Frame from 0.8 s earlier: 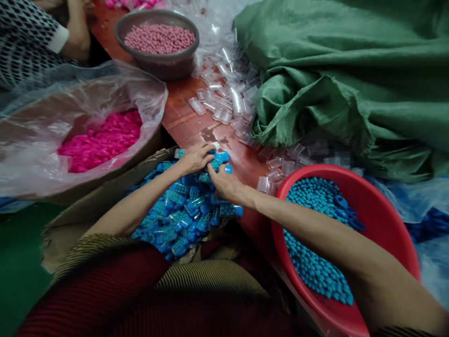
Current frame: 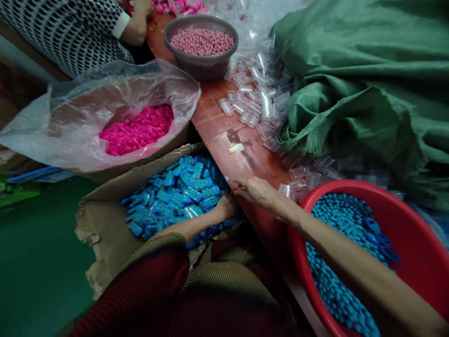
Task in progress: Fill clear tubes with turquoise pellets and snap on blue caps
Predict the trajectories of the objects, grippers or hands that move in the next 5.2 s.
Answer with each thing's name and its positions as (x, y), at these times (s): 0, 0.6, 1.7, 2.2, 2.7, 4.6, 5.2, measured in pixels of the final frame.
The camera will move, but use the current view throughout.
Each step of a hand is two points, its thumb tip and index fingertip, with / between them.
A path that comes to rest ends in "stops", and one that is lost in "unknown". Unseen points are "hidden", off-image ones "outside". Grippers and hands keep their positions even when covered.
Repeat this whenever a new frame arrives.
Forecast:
left hand: (238, 201)/(243, 196) (199, 198)/(199, 189) (214, 166)/(213, 164) (197, 182)/(198, 172) (206, 191)/(215, 171) (406, 170)/(396, 168) (422, 199)/(426, 199)
right hand: (237, 192)/(234, 184) (242, 192)/(238, 185) (279, 225)/(266, 207) (345, 237)/(328, 215) (429, 279)/(412, 251) unknown

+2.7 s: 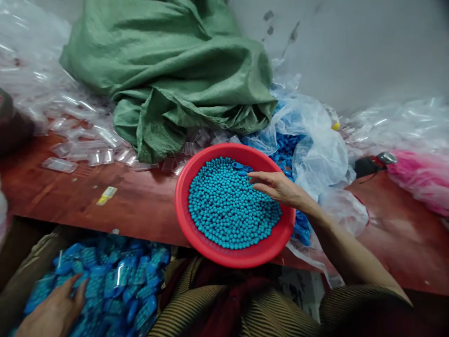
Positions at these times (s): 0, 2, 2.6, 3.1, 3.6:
clear plastic tube: hidden hidden (237, 134) (251, 153) (221, 158)
left hand: (99, 272)/(94, 243) (221, 128)/(220, 129) (230, 142)/(234, 140) (240, 168)/(238, 161) (232, 160)/(222, 154)

